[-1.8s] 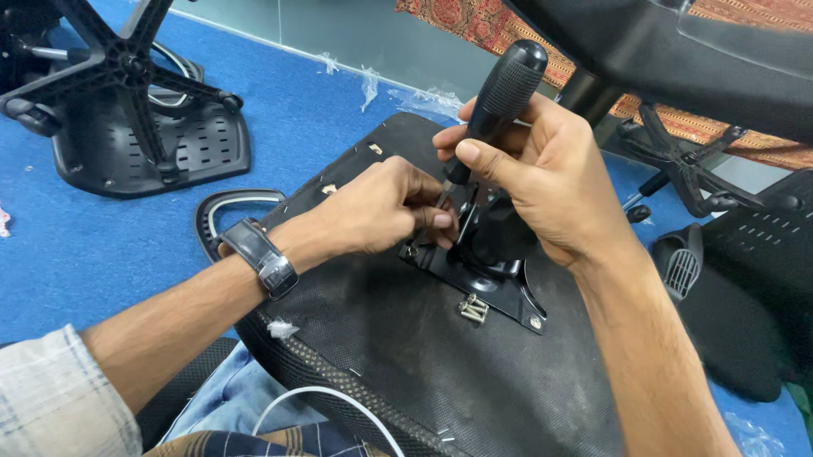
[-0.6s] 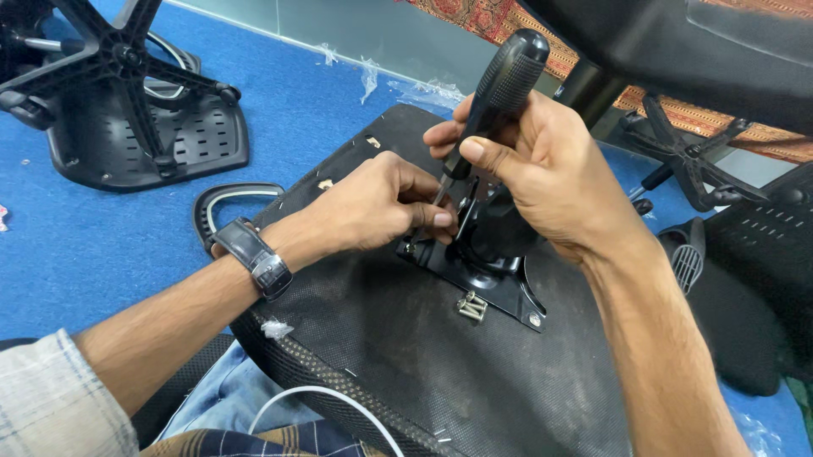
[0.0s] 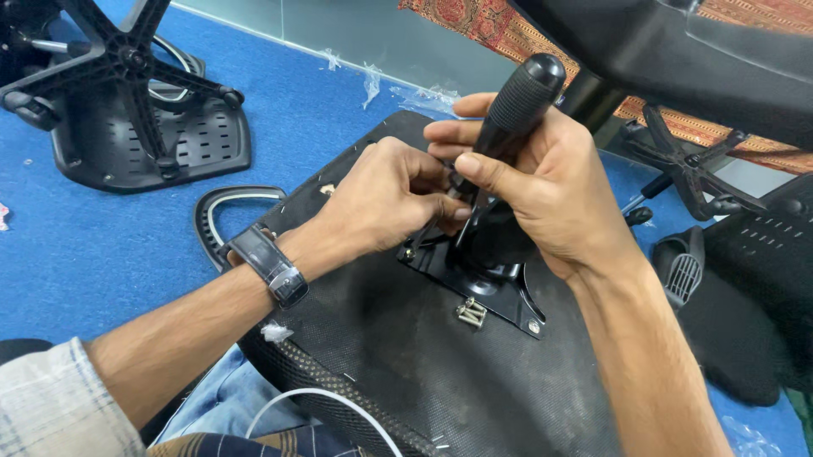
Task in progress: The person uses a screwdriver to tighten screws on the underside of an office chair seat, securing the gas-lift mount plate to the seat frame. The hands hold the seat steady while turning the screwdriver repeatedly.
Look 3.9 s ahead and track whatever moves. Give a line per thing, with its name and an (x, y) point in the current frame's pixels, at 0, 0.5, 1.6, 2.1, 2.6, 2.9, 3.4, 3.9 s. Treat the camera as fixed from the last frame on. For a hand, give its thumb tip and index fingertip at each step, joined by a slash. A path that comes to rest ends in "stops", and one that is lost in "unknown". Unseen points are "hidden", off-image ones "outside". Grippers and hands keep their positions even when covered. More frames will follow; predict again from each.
black-handled screwdriver: (493, 137) (465, 125) (479, 129) (492, 132) (489, 129) (483, 126) (469, 127) (467, 128)
left hand: (463, 206)/(454, 209) (447, 197)/(445, 209) (454, 206)/(469, 215) (461, 205)/(460, 218) (459, 201)/(463, 213) (453, 200)/(463, 210) (460, 205)/(460, 210) (453, 208)/(460, 218)
right hand: (460, 159)/(465, 99) (444, 155)/(469, 131) (451, 157)/(477, 128) (462, 157)/(476, 122) (460, 155)/(471, 124) (461, 148)/(470, 109) (435, 155)/(464, 113) (442, 158)/(464, 117)

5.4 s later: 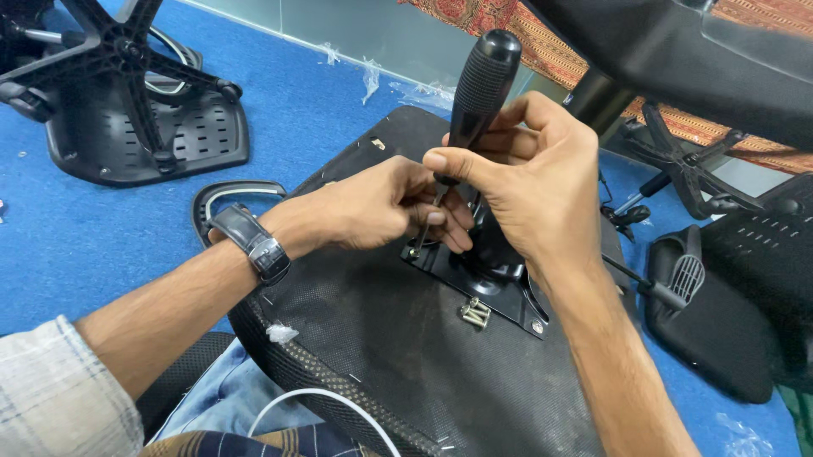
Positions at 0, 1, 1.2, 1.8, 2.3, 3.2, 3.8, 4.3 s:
right hand: (440, 154)/(467, 124) (458, 155)/(462, 101) (459, 154)/(462, 103) (460, 155)/(464, 110) (460, 154)/(463, 114) (458, 160)/(464, 111) (454, 153)/(464, 119) (451, 152)/(461, 112)

